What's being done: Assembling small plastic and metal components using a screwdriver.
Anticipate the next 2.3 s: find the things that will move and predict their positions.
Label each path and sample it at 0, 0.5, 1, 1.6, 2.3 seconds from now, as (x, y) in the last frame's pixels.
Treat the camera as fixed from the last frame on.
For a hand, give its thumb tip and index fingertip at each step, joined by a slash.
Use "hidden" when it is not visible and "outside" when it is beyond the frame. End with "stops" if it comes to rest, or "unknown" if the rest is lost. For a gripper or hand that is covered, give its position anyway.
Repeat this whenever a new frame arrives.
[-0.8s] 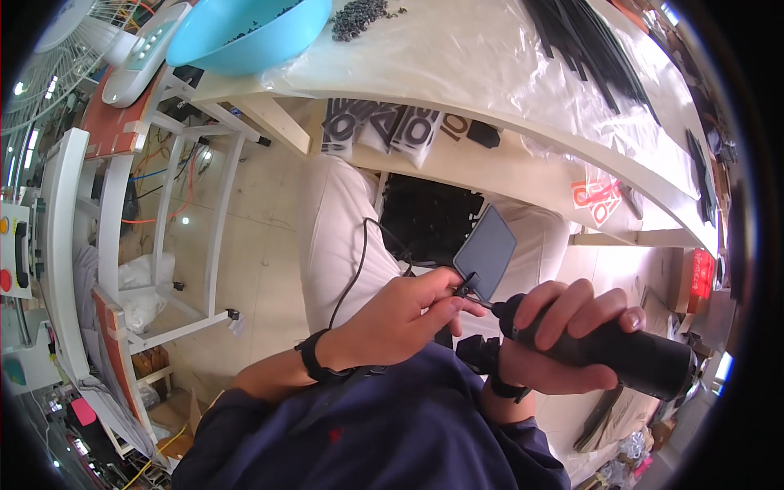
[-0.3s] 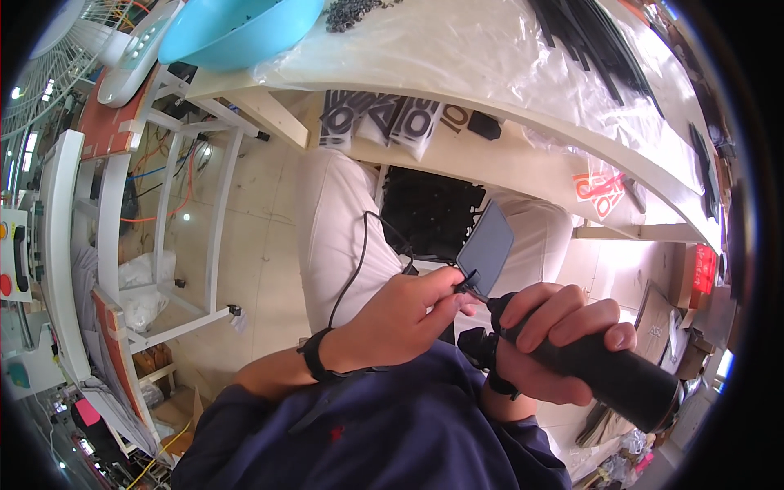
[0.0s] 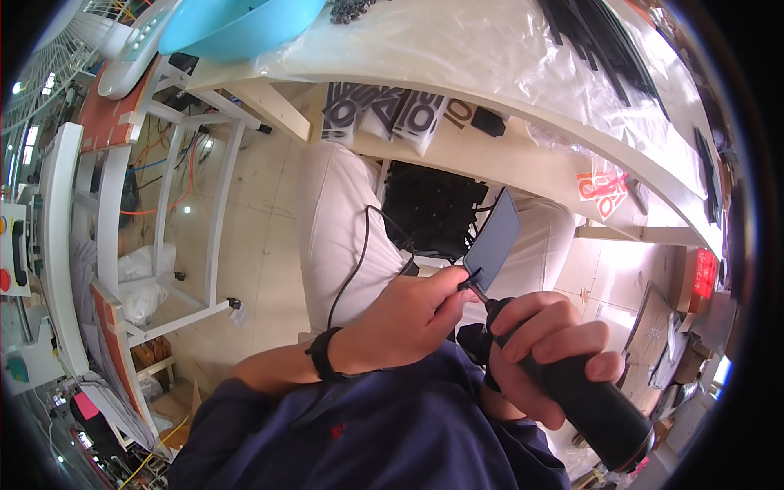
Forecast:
black electric screwdriver: (573, 381) (576, 375) (575, 371) (570, 374) (581, 318)
right hand: (536, 435)/(600, 363) (537, 434)/(594, 360) (538, 430)/(589, 354) (538, 428)/(588, 353) (560, 358)/(585, 271)

